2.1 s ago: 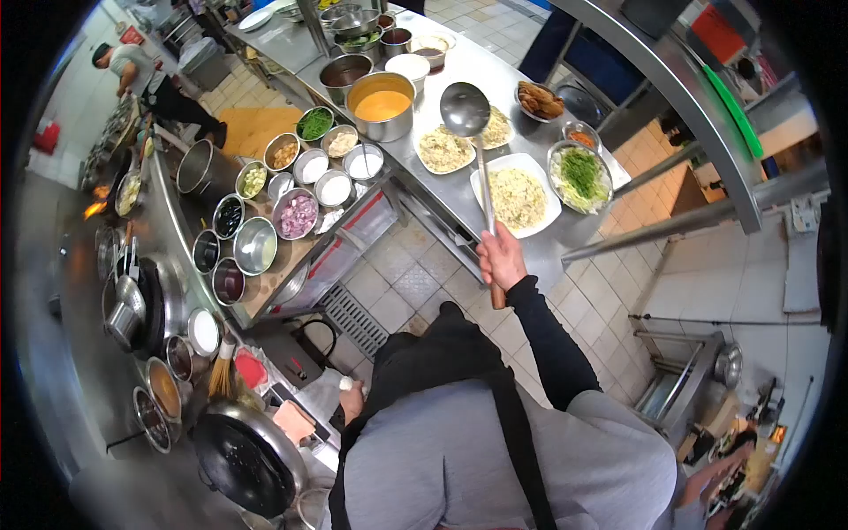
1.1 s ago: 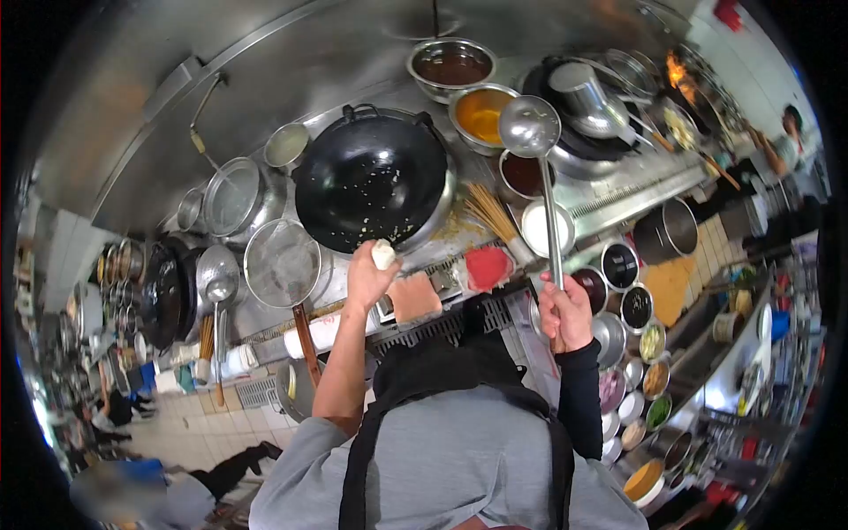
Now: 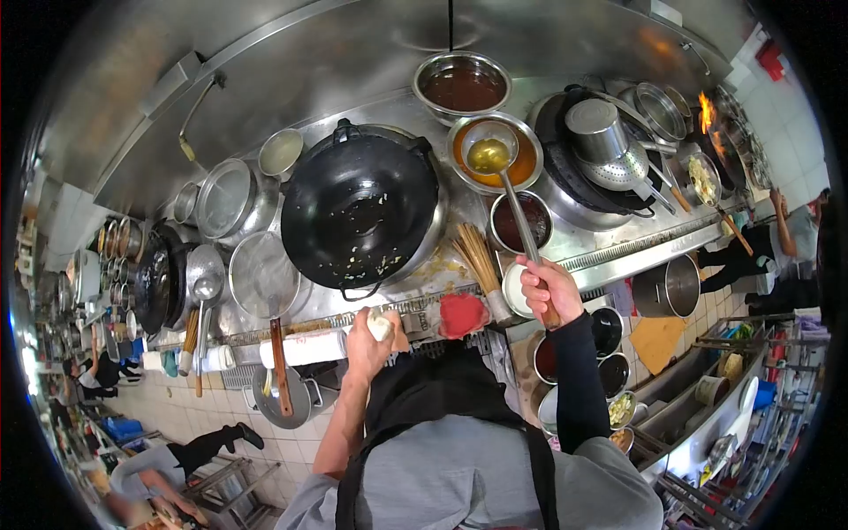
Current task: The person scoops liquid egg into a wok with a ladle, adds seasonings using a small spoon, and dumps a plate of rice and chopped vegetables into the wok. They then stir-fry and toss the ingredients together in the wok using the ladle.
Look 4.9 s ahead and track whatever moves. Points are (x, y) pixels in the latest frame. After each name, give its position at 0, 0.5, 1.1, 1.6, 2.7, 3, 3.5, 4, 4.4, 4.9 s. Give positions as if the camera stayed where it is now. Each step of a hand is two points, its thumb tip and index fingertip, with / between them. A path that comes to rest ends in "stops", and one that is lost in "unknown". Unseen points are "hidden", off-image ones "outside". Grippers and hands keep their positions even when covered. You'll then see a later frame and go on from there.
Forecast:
long steel ladle with wooden grip: (514, 205) (385, 230) (384, 244) (377, 200) (318, 253) (526, 347) outside outside stops
left hand: (391, 329)/(371, 309) (391, 340)/(374, 313) (333, 416)/(335, 418) (316, 414)/(319, 416) (343, 428)/(347, 430) (352, 405)/(354, 408) (437, 407)/(435, 407) (580, 521)/(582, 515) (585, 523)/(587, 521) (585, 524)/(588, 522)
right hand: (533, 263)/(523, 261) (403, 277)/(407, 280) (429, 287)/(408, 287) (389, 281)/(389, 273) (348, 313)/(346, 303) (481, 425)/(484, 418) outside outside outside outside

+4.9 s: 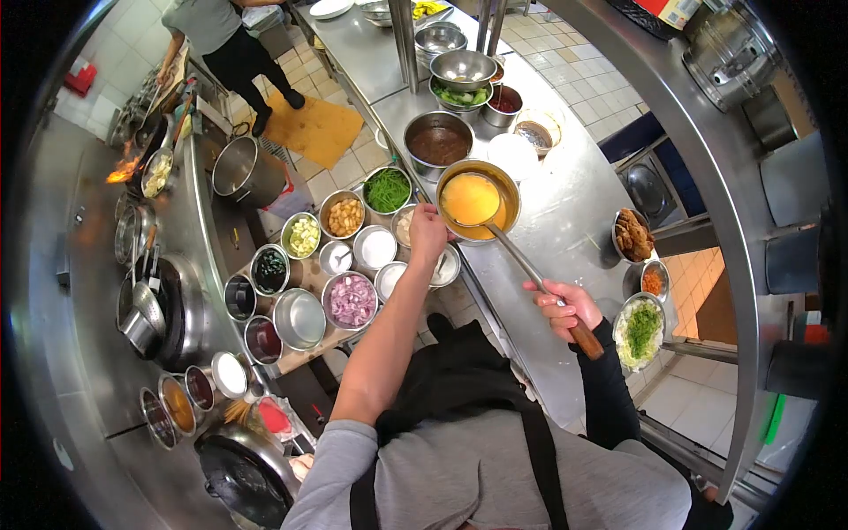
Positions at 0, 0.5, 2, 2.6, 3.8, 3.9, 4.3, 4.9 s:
long steel ladle with wooden grip: (510, 248) (515, 251) (530, 376) (541, 375) (410, 486) (381, 510) outside (226, 502)
left hand: (440, 215)/(438, 210) (427, 231)/(422, 226) (423, 470)/(426, 472) (423, 464)/(427, 464) (431, 454)/(429, 454) (429, 455)/(430, 456) (431, 468)/(433, 468) (351, 501)/(351, 502)
right hand: (548, 280)/(530, 286) (548, 278)/(530, 282) (573, 328)/(546, 338) (583, 327)/(557, 336) (486, 439)/(466, 449) (442, 456)/(427, 465) (278, 493)/(284, 501) (253, 480)/(255, 475)

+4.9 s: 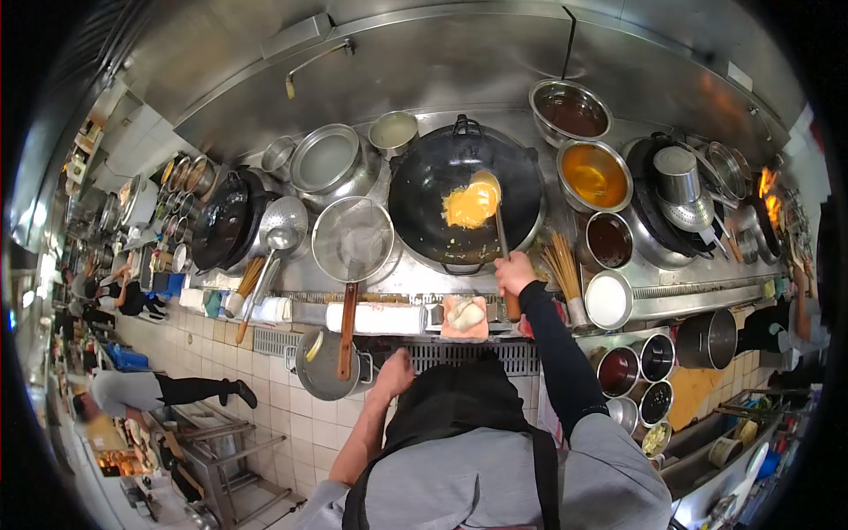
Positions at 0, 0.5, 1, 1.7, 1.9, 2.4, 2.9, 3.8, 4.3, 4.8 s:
long steel ladle with wooden grip: (500, 228) (503, 252) (522, 332) hidden hidden hidden hidden hidden hidden hidden
small metal seasoning spoon: outside outside outside outside outside outside (575, 529) outside (571, 529) outside
left hand: (412, 365)/(407, 356) (483, 300)/(485, 275) (559, 413)/(572, 404) (549, 520)/(557, 514) (565, 512)/(573, 506) (582, 472)/(590, 462) (538, 384)/(538, 378) (558, 408)/(553, 407) (533, 361)/(529, 358) (542, 369)/(538, 366)
right hand: (495, 262)/(497, 264) (506, 318)/(525, 305) outside outside outside outside outside outside outside outside

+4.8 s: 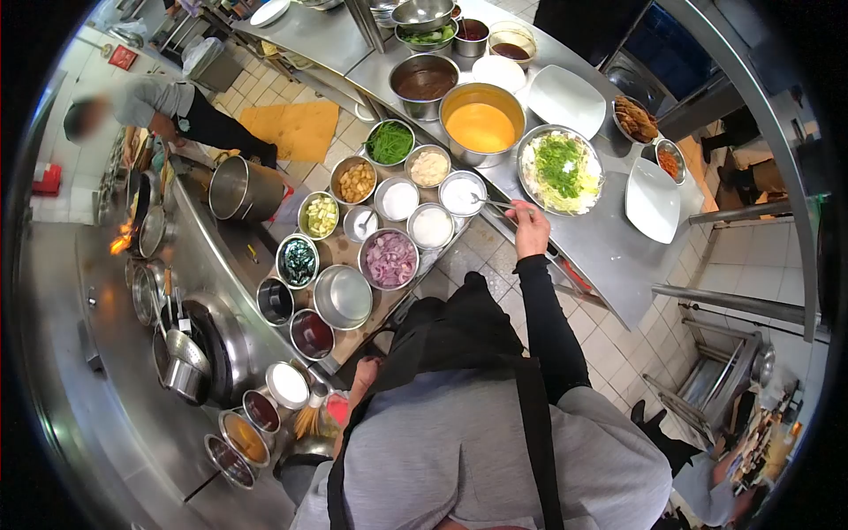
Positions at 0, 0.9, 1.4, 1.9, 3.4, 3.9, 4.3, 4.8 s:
small metal seasoning spoon: (492, 201) (442, 169) (447, 180) (539, 186) (472, 218) (545, 179) (461, 189) hidden
left hand: (379, 358)/(381, 359) (378, 374)/(379, 374) (380, 381)/(380, 381) (381, 352)/(381, 353) (385, 352)/(388, 356) (427, 334)/(430, 341) (456, 366)/(458, 366) (484, 396)/(482, 389)
right hand: (520, 204)/(514, 202) (458, 169)/(456, 166) (469, 176)/(461, 174) (558, 193)/(549, 187) (516, 223)/(506, 217) (565, 180)/(559, 181) (466, 185)/(464, 182) (368, 399)/(375, 396)

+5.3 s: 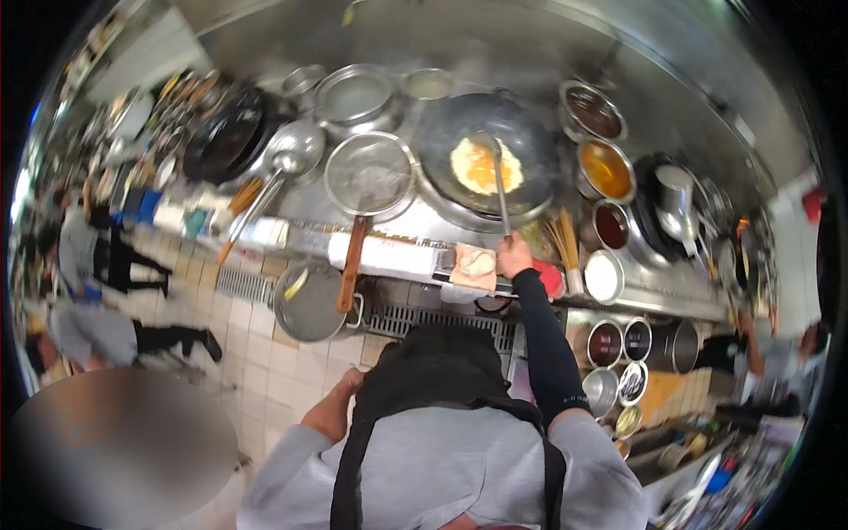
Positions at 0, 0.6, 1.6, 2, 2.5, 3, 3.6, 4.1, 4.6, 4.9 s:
long steel ladle with wooden grip: (501, 192) (503, 187) (505, 189) (514, 187) (513, 183) (570, 215) (546, 195) (542, 196) (530, 199) (498, 197)
small bunched white cloth: (476, 264) (476, 264) (476, 264) (476, 264) (487, 262) (433, 309) (463, 290) (475, 298) (458, 271) (426, 254)
left hand: (373, 379)/(369, 383) (428, 385)/(426, 390) (410, 276)/(403, 272) (425, 258)/(413, 246) (481, 265)/(474, 255) (437, 300)/(444, 297) (474, 282)/(474, 273) (485, 286)/(486, 280) (461, 257)/(473, 259) (435, 241)/(438, 243)
right hand: (499, 245)/(505, 238) (524, 240)/(528, 242) (517, 235)/(520, 234) (519, 234)/(522, 232) (521, 236)/(525, 225) (613, 273)/(610, 246) (581, 247)/(577, 229) (572, 242)/(566, 228) (559, 248)/(559, 233) (524, 248)/(525, 232)

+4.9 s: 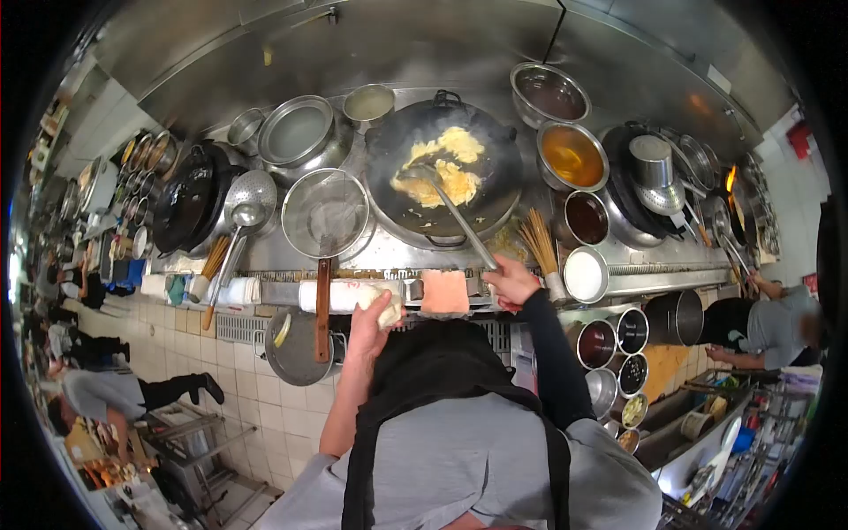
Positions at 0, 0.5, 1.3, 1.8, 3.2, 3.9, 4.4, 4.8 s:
long steel ladle with wooden grip: (456, 215) (467, 231) (487, 206) (472, 210) (357, 263) stops
black wok: (444, 170) (444, 170) (444, 170) (444, 170) (447, 168) (446, 171) (443, 180) (435, 209)
small bunched white cloth: (380, 305) (350, 304) (352, 305) (347, 314) (436, 242) (429, 239) (420, 261) (406, 263)
round metal plate of rice and chopped vegetables: hidden hidden hidden hidden outside outside outside (544, 478)
left hand: (385, 292)/(391, 290) (357, 292)/(367, 292) (362, 291)/(372, 292) (347, 296)/(362, 301) (437, 223)/(440, 229) (435, 218)/(436, 225) (420, 244)/(422, 246) (415, 243)/(414, 251)
right hand: (485, 274)/(486, 254) (503, 301)/(504, 271) (493, 271)/(501, 250) (463, 269)/(474, 250) (486, 383)/(494, 375) outside outside (499, 489)/(493, 494)

